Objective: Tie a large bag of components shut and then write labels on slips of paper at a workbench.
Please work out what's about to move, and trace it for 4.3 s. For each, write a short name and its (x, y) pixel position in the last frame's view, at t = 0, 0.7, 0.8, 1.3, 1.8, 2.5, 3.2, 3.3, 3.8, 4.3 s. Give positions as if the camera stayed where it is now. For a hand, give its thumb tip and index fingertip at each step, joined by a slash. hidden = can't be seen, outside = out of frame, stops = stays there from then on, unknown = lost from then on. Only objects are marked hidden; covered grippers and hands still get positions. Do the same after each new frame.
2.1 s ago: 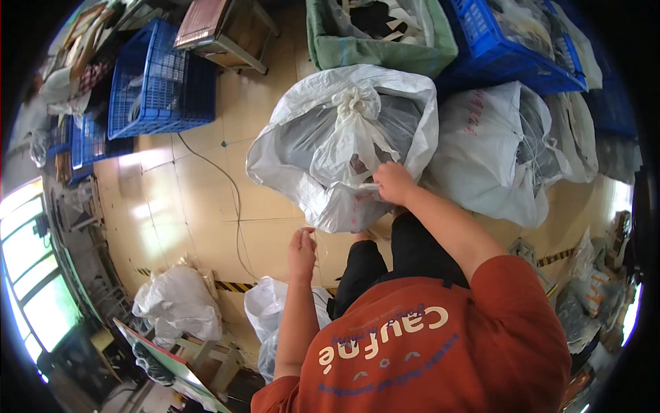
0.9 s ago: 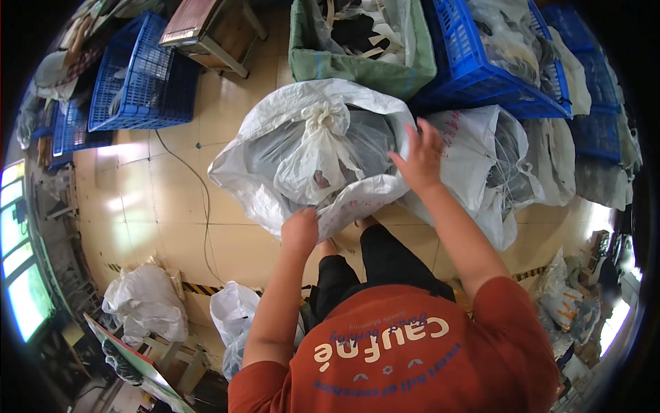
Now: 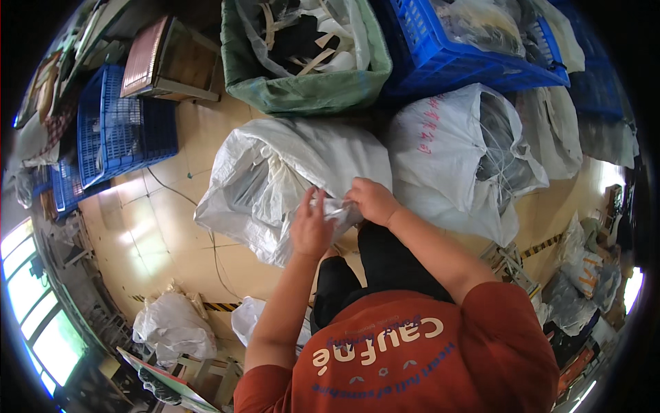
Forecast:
large white woven sack: (294, 186) (288, 182) (283, 184) (285, 207) (275, 189) (301, 187) (306, 183) (302, 179) (311, 196) (311, 200)
white plastic tying string: (338, 206) (323, 190) (320, 189) (336, 239) (351, 206) (361, 198) (349, 167) (348, 166) (347, 148) (336, 180)
left hand: (316, 211)/(311, 199) (290, 195)/(279, 173) (283, 176)/(274, 152) (267, 213)/(271, 208) (336, 217)/(336, 183) (349, 207)/(355, 185) (335, 184)/(331, 173) (331, 191)/(328, 183) (339, 177)/(345, 174) (337, 177)/(344, 172)
right hand: (356, 200)/(351, 198) (331, 193)/(329, 179) (335, 185)/(337, 171) (364, 218)/(370, 205) (356, 195)/(358, 182) (342, 188)/(340, 175) (340, 178)/(341, 181) (341, 177)/(341, 182) (341, 193)/(342, 184) (343, 185)/(347, 179)

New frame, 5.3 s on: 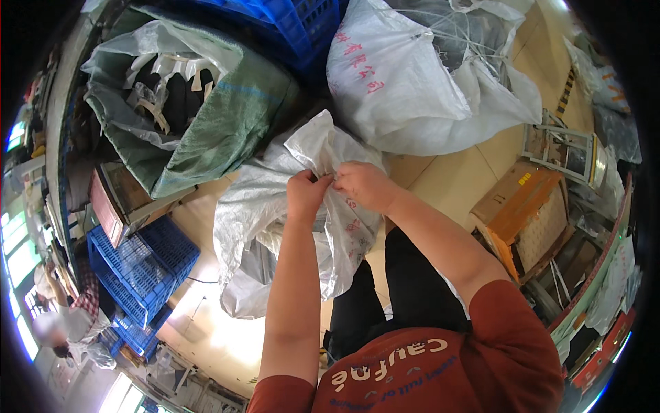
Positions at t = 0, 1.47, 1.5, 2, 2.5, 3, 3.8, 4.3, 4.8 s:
large white woven sack: (289, 217) (302, 232) (301, 232) (298, 221) (290, 212) (290, 211) (286, 214) (292, 208) (306, 213)
white plastic tying string: (332, 181) (321, 183) (321, 182) (362, 206) (319, 219) (322, 197) (325, 189) (324, 208) (323, 198)
left hand: (326, 180)/(322, 181) (314, 188)/(316, 180) (316, 188)/(318, 180) (284, 202)/(285, 199) (322, 219)/(323, 218) (319, 201)/(318, 195) (321, 196)/(324, 189) (320, 197)/(321, 194) (299, 200)/(302, 194)
right hand: (340, 194)/(334, 190) (328, 192)/(326, 189) (328, 191)/(326, 188) (354, 179)/(359, 177) (318, 204)/(317, 198) (324, 194)/(325, 191) (331, 183)/(334, 168) (331, 198)/(333, 195) (336, 185)/(339, 186)

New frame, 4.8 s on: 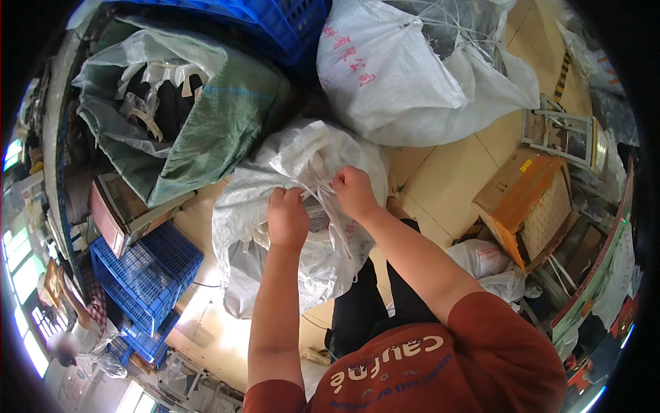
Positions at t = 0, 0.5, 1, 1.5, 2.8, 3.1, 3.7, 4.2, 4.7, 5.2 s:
large white woven sack: (304, 212) (272, 234) (280, 232) (266, 231) (278, 229) (273, 230) (280, 223) (277, 232) (276, 221) (269, 235)
white plastic tying string: (321, 196) (341, 223) (330, 308) (269, 287) hidden hidden hidden hidden hidden (302, 313)
left hand: (296, 199)/(299, 193) (361, 264)/(353, 239) (241, 304)/(220, 303) (284, 290)/(279, 283) (272, 303)/(277, 310) (271, 302)/(280, 306) (280, 301)/(273, 296) (282, 296)/(282, 295) (261, 323)/(259, 311) (282, 299)/(287, 289)
right hand: (334, 181)/(336, 183) (346, 199)/(340, 183) (328, 297)/(326, 293) (268, 280)/(265, 279) (294, 306)/(276, 303) (282, 297)/(264, 293) (280, 297)/(270, 296) (288, 304)/(274, 299) (276, 286)/(280, 282) (287, 279)/(286, 275)

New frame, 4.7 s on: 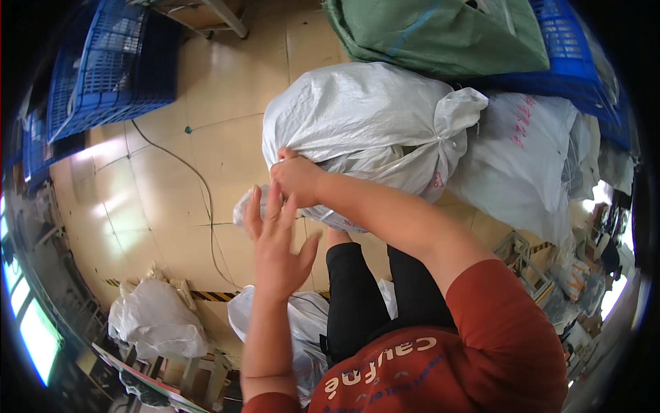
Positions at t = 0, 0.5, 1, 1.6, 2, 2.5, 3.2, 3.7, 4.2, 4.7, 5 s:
large white woven sack: (361, 139) (355, 144) (354, 142) (362, 131) (354, 139) (348, 140) (346, 143) (356, 130) (351, 141) (351, 141) (350, 136)
white plastic tying string: hidden (292, 253) (285, 203) (232, 159) (261, 126) (327, 212) (263, 197) (365, 40) (323, 202) (320, 198) (330, 216)
left hand: (273, 234)/(281, 215) (301, 220)/(309, 213) (306, 225)/(307, 221) (320, 167)/(319, 168) (315, 226)/(319, 222) (325, 208)/(333, 207) (229, 198)/(231, 202) (300, 180)/(297, 171) (327, 171)/(346, 163) (327, 179)/(336, 172) (326, 158)/(341, 153)
right hand: (282, 198)/(288, 198) (300, 201)/(300, 196) (304, 207)/(296, 197) (283, 203)/(282, 190) (304, 201)/(301, 193) (307, 192)/(305, 184) (306, 209)/(303, 203) (305, 172)/(304, 165) (302, 176)/(304, 172) (306, 177)/(307, 175) (309, 184)/(307, 179)

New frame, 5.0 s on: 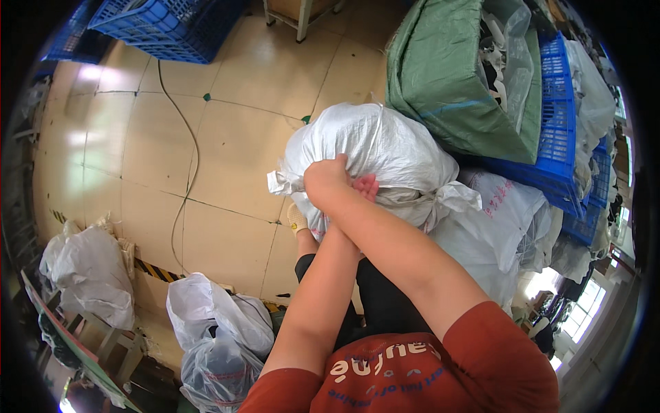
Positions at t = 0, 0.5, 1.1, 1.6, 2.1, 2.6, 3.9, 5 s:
large white woven sack: (371, 165) (376, 170) (362, 151) (363, 166) (360, 183) (362, 187) (364, 184) (366, 171)
white plastic tying string: (329, 224) (331, 254) (357, 149) (339, 193) (343, 188) (338, 182) (333, 176) (320, 179)
left hand: (345, 175)/(357, 176) (291, 231)/(292, 239) (390, 169)/(394, 160) (343, 194)/(339, 197) (342, 198)/(343, 197) (333, 189)/(335, 187) (335, 181)/(328, 177) (303, 172)/(303, 173)
right hand: (322, 190)/(320, 186) (329, 186)/(335, 182) (324, 203)/(331, 195) (323, 182)/(338, 182) (326, 179)/(339, 177) (329, 176)/(338, 178) (329, 176)/(327, 170) (321, 169)/(330, 181)

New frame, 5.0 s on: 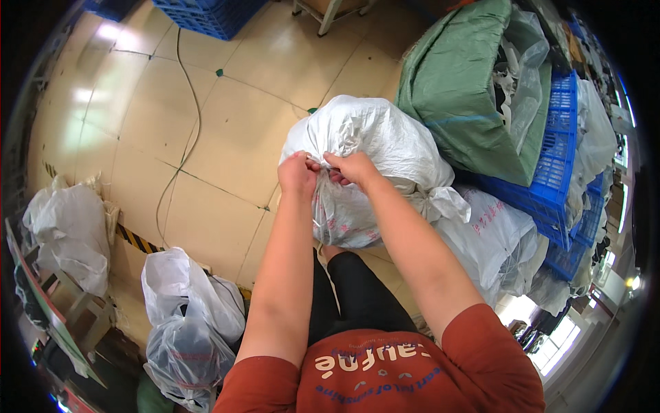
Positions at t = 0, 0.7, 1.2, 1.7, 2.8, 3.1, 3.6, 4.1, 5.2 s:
large white woven sack: (366, 165) (370, 166) (361, 165) (365, 163) (357, 163) (356, 164) (360, 166) (357, 169) (353, 172)
white plastic tying string: (320, 165) (328, 169) (298, 163) (310, 156) (303, 163) (304, 160) (304, 162) (319, 174) (314, 167)
left hand: (304, 157)/(304, 157) (322, 171)/(318, 169) (274, 155)/(283, 151) (291, 148)/(295, 146) (277, 161)/(283, 162) (274, 156)/(280, 155) (281, 159)/(286, 159) (318, 187)/(314, 184) (310, 170)/(310, 166)
right hand: (323, 155)/(329, 170) (325, 158)/(333, 173) (316, 160)/(323, 173) (324, 164)/(324, 163) (316, 169)/(314, 165) (318, 165)/(316, 145) (315, 167)/(316, 166) (311, 158)/(311, 161) (312, 160)/(317, 164)

